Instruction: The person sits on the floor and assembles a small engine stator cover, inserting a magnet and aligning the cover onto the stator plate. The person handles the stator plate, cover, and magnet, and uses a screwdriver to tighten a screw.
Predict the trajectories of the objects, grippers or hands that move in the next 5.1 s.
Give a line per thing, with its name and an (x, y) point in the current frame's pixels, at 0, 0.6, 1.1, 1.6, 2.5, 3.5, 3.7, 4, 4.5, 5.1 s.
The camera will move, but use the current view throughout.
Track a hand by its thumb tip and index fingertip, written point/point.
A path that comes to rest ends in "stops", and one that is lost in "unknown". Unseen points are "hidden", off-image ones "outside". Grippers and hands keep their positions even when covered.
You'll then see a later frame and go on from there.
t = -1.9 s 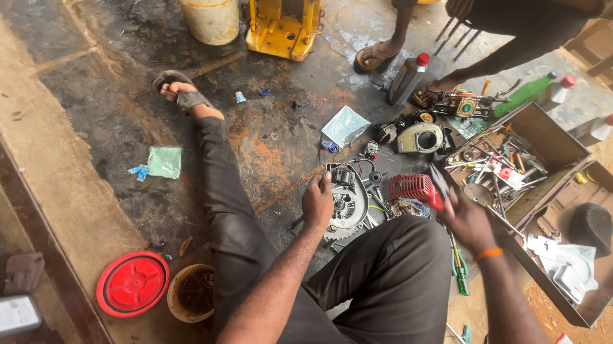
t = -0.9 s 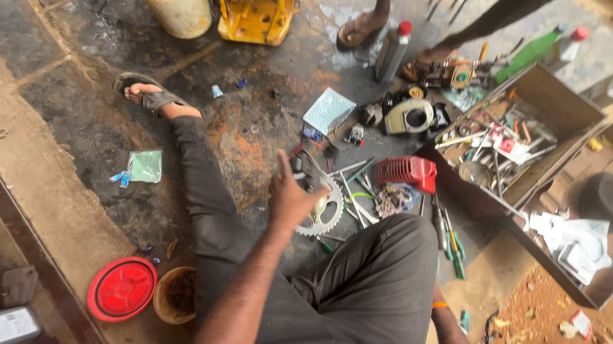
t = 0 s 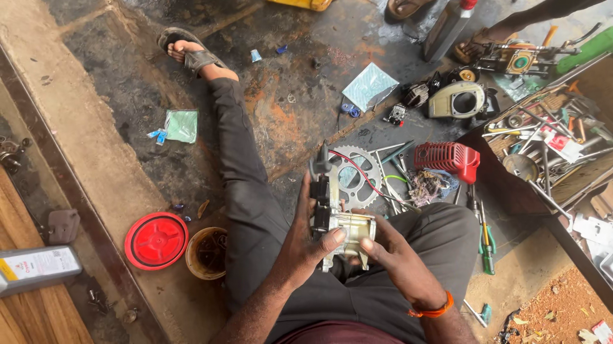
small engine crankcase with stator cover and wires: (337, 218) (342, 228) (330, 228) (339, 238) (375, 241) (371, 241) (373, 243) (371, 239) (369, 246) (384, 259)
left hand: (341, 230)/(304, 174) (316, 223)/(327, 193) (313, 227)/(331, 202) (328, 234)/(328, 213) (370, 235)/(364, 216) (367, 237)/(359, 219) (369, 238)/(359, 217) (366, 236)/(357, 216) (367, 245)/(367, 242) (382, 255)/(375, 255)
right hand: (365, 241)/(354, 216) (348, 248)/(366, 221) (356, 256)/(368, 247) (362, 256)/(371, 258) (390, 269)/(400, 273) (389, 273)/(397, 276) (390, 276)/(398, 276) (387, 273)/(394, 274) (386, 277)/(396, 279) (415, 256)/(424, 247)

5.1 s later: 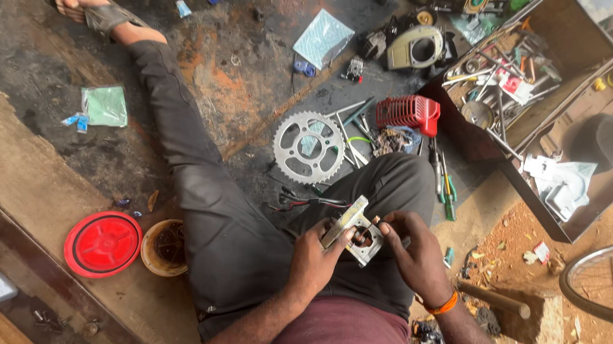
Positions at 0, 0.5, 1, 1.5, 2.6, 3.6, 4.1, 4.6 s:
small engine crankcase with stator cover and wires: (352, 232) (345, 214) (349, 212) (350, 211) (266, 161) stops
round metal magnet cup: hidden hidden hidden hidden hidden hidden (168, 230) (262, 184)
left hand: (350, 232)/(343, 232) (313, 208)/(334, 217) (344, 220)/(344, 222) (345, 223)/(345, 221) (271, 167)/(262, 170) (170, 230)/(155, 225) (166, 232)/(157, 228) (262, 184)/(261, 176)
right hand: (383, 228)/(391, 217) (374, 247)/(385, 233) (380, 242)/(380, 229) (377, 230)/(375, 239) (300, 167)/(303, 156) (361, 201)/(385, 173) (298, 237)/(303, 200) (283, 194)/(273, 166)

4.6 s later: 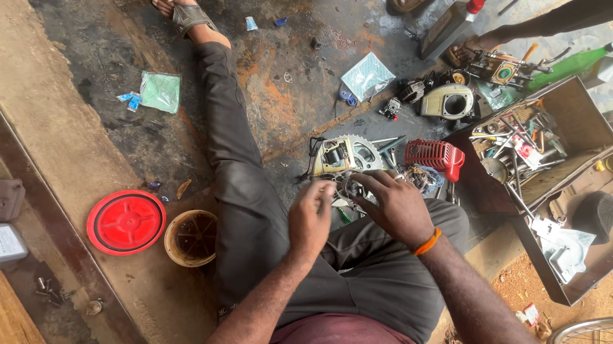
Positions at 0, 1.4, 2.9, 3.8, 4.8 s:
round metal magnet cup: (335, 189) (344, 242) (342, 244) (350, 185) (349, 184)
left hand: (334, 190)/(332, 182) (334, 195)/(327, 166) (262, 205)/(213, 184) (260, 207)/(213, 187) (352, 202)/(347, 167)
right hand: (357, 201)/(354, 174) (337, 238)/(343, 233) (349, 254)/(339, 228) (349, 197)/(349, 169) (358, 199)/(350, 172)

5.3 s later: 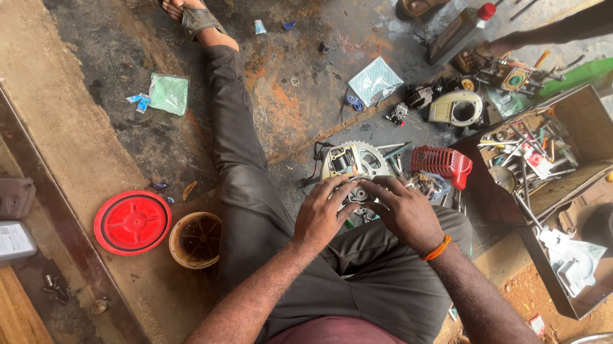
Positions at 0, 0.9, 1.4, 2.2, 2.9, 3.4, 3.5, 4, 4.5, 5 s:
small engine crankcase with stator cover and wires: (349, 176) (349, 176) (349, 176) (349, 176) (349, 176) (349, 176) (349, 179) (357, 203) (359, 203) (364, 208)
round metal magnet cup: (360, 194) (357, 192) (359, 192) (359, 193) (352, 191) (359, 195) (364, 194) (395, 228) (398, 229) (404, 235)
left hand: (358, 207)/(353, 183) (341, 200)/(344, 178) (352, 204)/(344, 170) (366, 230)/(337, 172) (363, 224)/(334, 168) (356, 218)/(331, 178) (339, 200)/(314, 177) (350, 201)/(351, 192) (359, 205)/(350, 195) (369, 210)/(363, 200)
right hand: (368, 206)/(362, 182) (347, 211)/(375, 188) (376, 207)/(376, 193) (380, 208)/(379, 191) (343, 201)/(363, 182) (353, 198)/(378, 194) (355, 195)/(379, 193) (392, 245)/(407, 222) (396, 257)/(419, 224) (417, 245)/(432, 221)

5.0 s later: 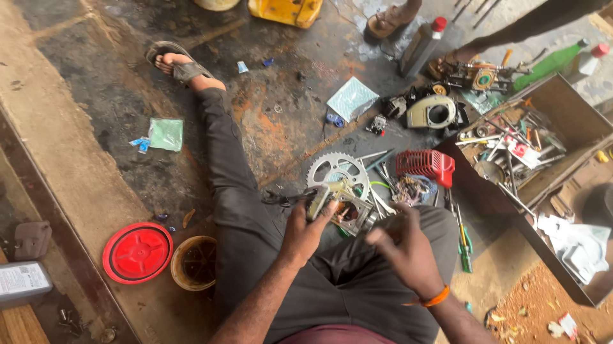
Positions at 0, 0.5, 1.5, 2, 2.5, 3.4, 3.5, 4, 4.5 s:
round metal magnet cup: (369, 222) (372, 226) (369, 228) (372, 231) (368, 219) (367, 205) (364, 211) (376, 217) (373, 205)
right hand: (379, 228)/(394, 206) (382, 234)/(391, 226) (375, 240)/(387, 231) (370, 249)/(386, 229) (365, 244)/(378, 211) (365, 207)/(371, 198) (358, 227)/(372, 194) (367, 231)/(376, 208) (370, 218)/(377, 189)

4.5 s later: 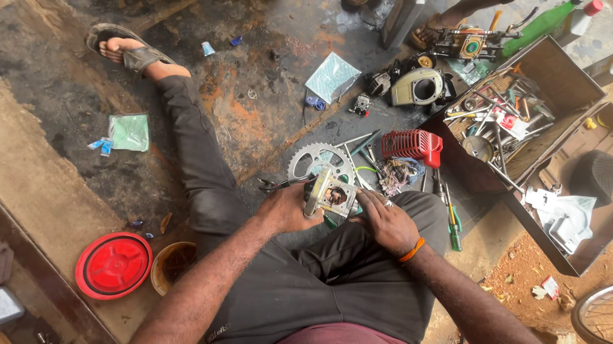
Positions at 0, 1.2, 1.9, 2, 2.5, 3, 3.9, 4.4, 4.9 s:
small engine crankcase with stator cover and wires: (329, 195) (329, 196) (337, 201) (336, 200) (322, 199) (357, 219) (353, 211) (351, 219) (367, 290)
round metal magnet cup: (357, 204) (357, 207) (364, 215) (362, 215) (346, 227) (380, 248) (373, 243) (378, 245) hidden
left hand: (320, 214)/(318, 196) (318, 217)/(313, 204) (325, 217)/(322, 197) (327, 215)/(322, 196) (313, 206)/(315, 197) (355, 222)/(352, 216) (352, 216)/(349, 213) (347, 224)/(344, 218) (350, 308)/(341, 277)
right hand: (355, 218)/(361, 187) (352, 223)/(363, 196) (355, 226)/(366, 199) (351, 232)/(366, 198) (348, 239)/(353, 212) (376, 260)/(386, 238) (371, 255)/(382, 231) (370, 255)/(381, 238) (387, 304)/(377, 299)

